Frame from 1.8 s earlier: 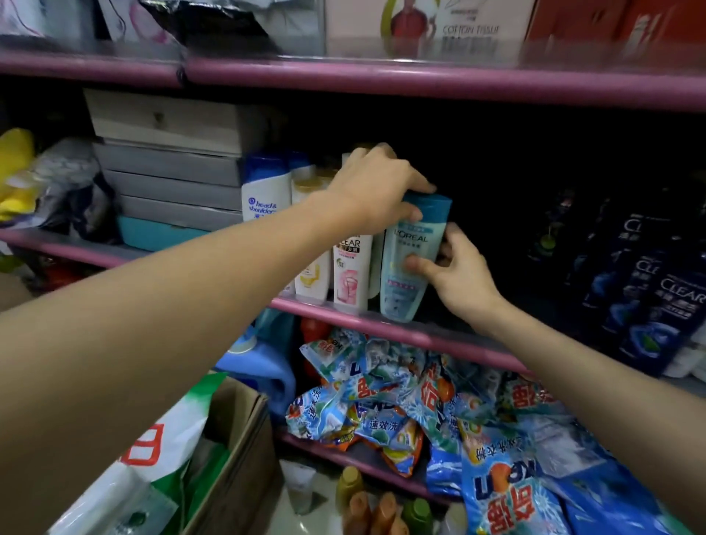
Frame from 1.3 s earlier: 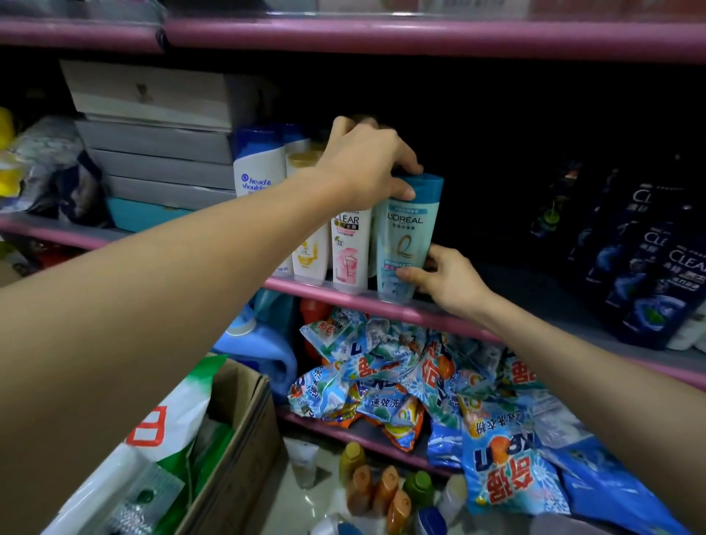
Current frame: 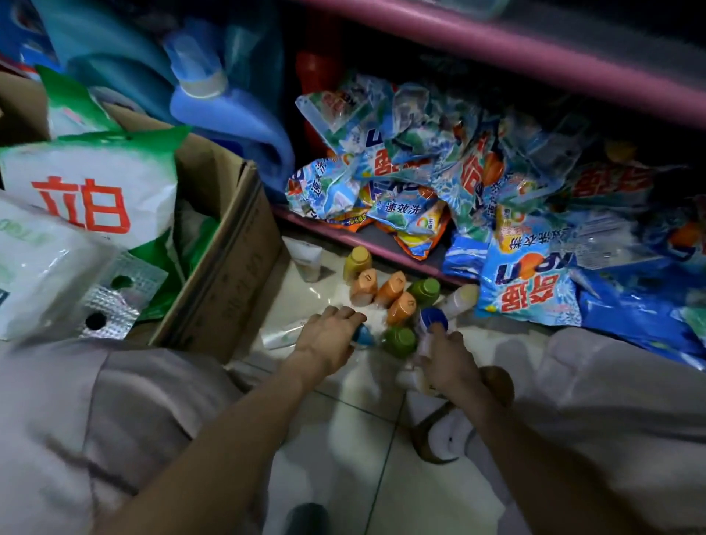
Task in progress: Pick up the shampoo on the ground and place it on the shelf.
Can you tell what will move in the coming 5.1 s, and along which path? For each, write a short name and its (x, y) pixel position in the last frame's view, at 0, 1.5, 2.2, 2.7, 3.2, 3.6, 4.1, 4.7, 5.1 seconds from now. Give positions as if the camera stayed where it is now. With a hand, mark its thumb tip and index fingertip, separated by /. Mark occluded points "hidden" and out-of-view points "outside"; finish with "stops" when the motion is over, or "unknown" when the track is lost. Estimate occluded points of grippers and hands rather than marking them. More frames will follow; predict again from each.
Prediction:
large teal L'Oreal bottle: (353, 334) hidden hidden hidden hidden hidden outside outside outside
small white Pantene bottle with gold cap: (422, 355) outside outside stops
right hand: (417, 355)/(429, 327) outside outside/(662, 166) (643, 233)/(625, 161) (675, 94)/outside outside outside outside outside

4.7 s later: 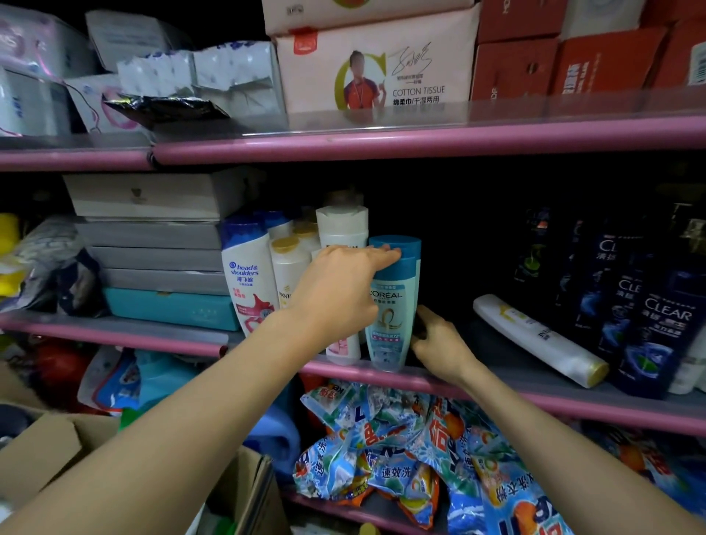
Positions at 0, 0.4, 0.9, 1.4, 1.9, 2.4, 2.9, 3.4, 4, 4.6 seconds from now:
large teal L'Oreal bottle: (410, 289) (408, 288) (407, 291) (397, 251) stops
small white Pantene bottle with gold cap: (539, 340) (539, 340) (539, 340) (539, 340) (526, 335) (531, 331) (514, 315) (469, 309) (461, 299) (443, 301)
left hand: (359, 290)/(396, 241) (355, 289)/(393, 241) (357, 287)/(395, 240) (363, 292)/(394, 238) (492, 394)/(503, 375) (525, 412)/(506, 337) (523, 352)/(482, 304) (495, 330)/(453, 315) (471, 354)/(438, 342) (456, 356)/(417, 355)
right hand: (403, 333)/(396, 310) (408, 335)/(396, 309) (408, 334)/(396, 307) (417, 335)/(414, 304) (536, 367)/(546, 331) (539, 335)/(543, 312) (542, 307)/(502, 275) (465, 256)/(448, 249) (456, 317)/(465, 296) (436, 335)/(440, 306)

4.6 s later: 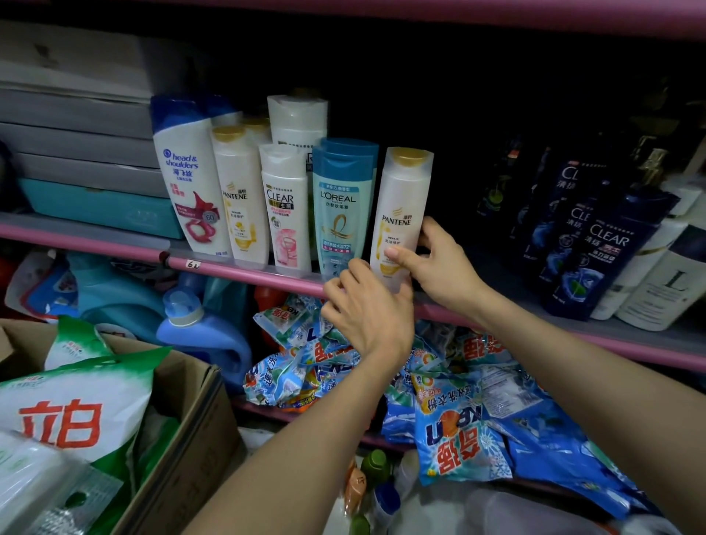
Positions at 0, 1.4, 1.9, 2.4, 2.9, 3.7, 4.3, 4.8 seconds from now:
white and yellow Pantene bottle with gold cap: hidden outside outside outside (397, 507) (694, 324) (678, 389) (613, 363)
green shampoo bottle: (360, 526) (352, 534) outside outside (319, 512) (504, 230) (522, 276) (522, 276)
left hand: (405, 273)/(368, 271) outside/(342, 515) outside/(374, 514) outside/(326, 518) (322, 475)/(313, 443) (538, 168)/(530, 144) (551, 343)/(578, 308) (638, 424)/(588, 365)
right hand: (387, 249)/(396, 222) outside/(379, 530) outside outside (397, 482)/(416, 469) outside (679, 334)/outside (685, 273)/outside

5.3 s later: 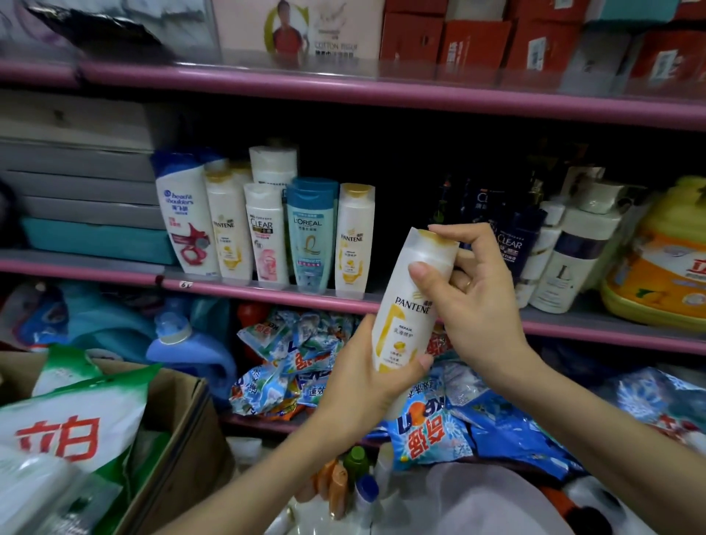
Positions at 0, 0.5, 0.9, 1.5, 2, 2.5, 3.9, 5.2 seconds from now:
white and yellow Pantene bottle with gold cap: (411, 307) (407, 287) (401, 220) (383, 231) (372, 222) (367, 220) (365, 218) hidden
left hand: (432, 357)/(413, 321) (435, 321)/(405, 304) (357, 218)/(358, 169) (349, 219)/(368, 172) (340, 236)/(356, 193) (344, 233)/(359, 187) (342, 229)/(360, 185) (278, 473)/(283, 457)
right hand: (410, 265)/(430, 236) (396, 275)/(399, 258) (387, 211)/(402, 199) (368, 258)/(377, 248) (363, 266)/(364, 262) (363, 270)/(358, 255) (362, 272)/(359, 249) (327, 451)/(331, 441)

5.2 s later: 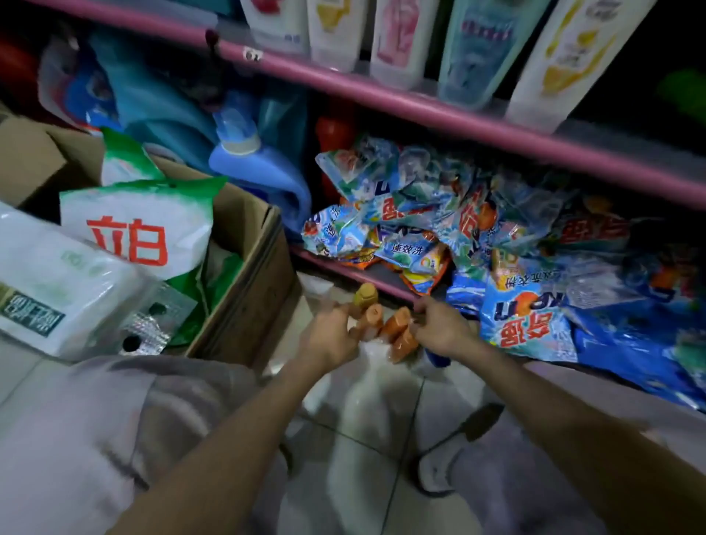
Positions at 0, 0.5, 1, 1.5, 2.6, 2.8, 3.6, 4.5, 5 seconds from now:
tall white and mint Pantene bottle: hidden (314, 355) (314, 364) (338, 366) (539, 229) (570, 210) outside outside outside
white Head & Shoulders bottle with blue cap: (437, 359) (437, 359) (433, 361) (436, 366) outside outside outside stops
left hand: (354, 329)/(359, 312) (327, 367)/(314, 350) (311, 374)/(309, 348) (353, 385)/(335, 368) (622, 273)/(567, 173) (661, 249)/(599, 151) outside outside outside
right hand: (410, 321)/(414, 309) (422, 356)/(427, 335) (430, 360)/(431, 343) (451, 362)/(455, 348) outside outside unknown

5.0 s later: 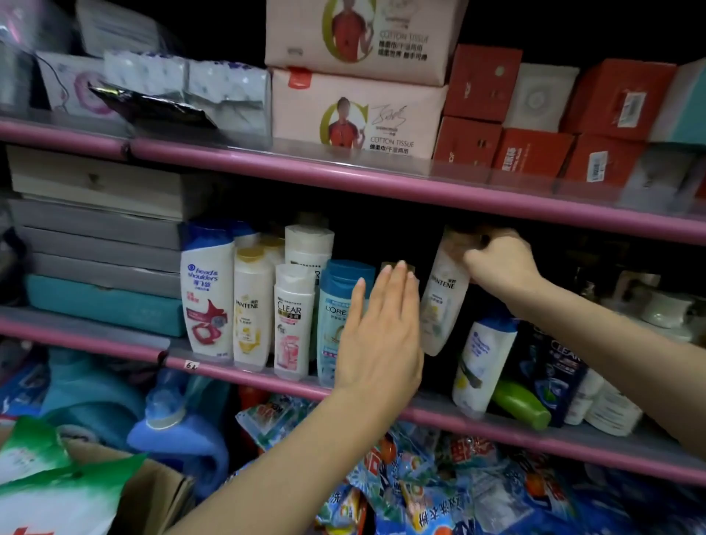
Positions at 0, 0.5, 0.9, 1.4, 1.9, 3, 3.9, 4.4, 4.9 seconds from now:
tall white and mint Pantene bottle: (447, 289) (425, 277) (414, 264) (399, 259) (401, 259) hidden hidden hidden hidden
left hand: (415, 327)/(408, 259) (398, 336)/(404, 283) (395, 336)/(403, 285) (392, 340)/(400, 285) (394, 341)/(401, 285) (358, 377)/(370, 364) outside outside outside
right hand: (445, 239)/(455, 240) (412, 260)/(419, 259) (410, 274)/(410, 260) (395, 278)/(393, 274) (399, 289)/(395, 274) (387, 356)/(381, 342) outside outside outside

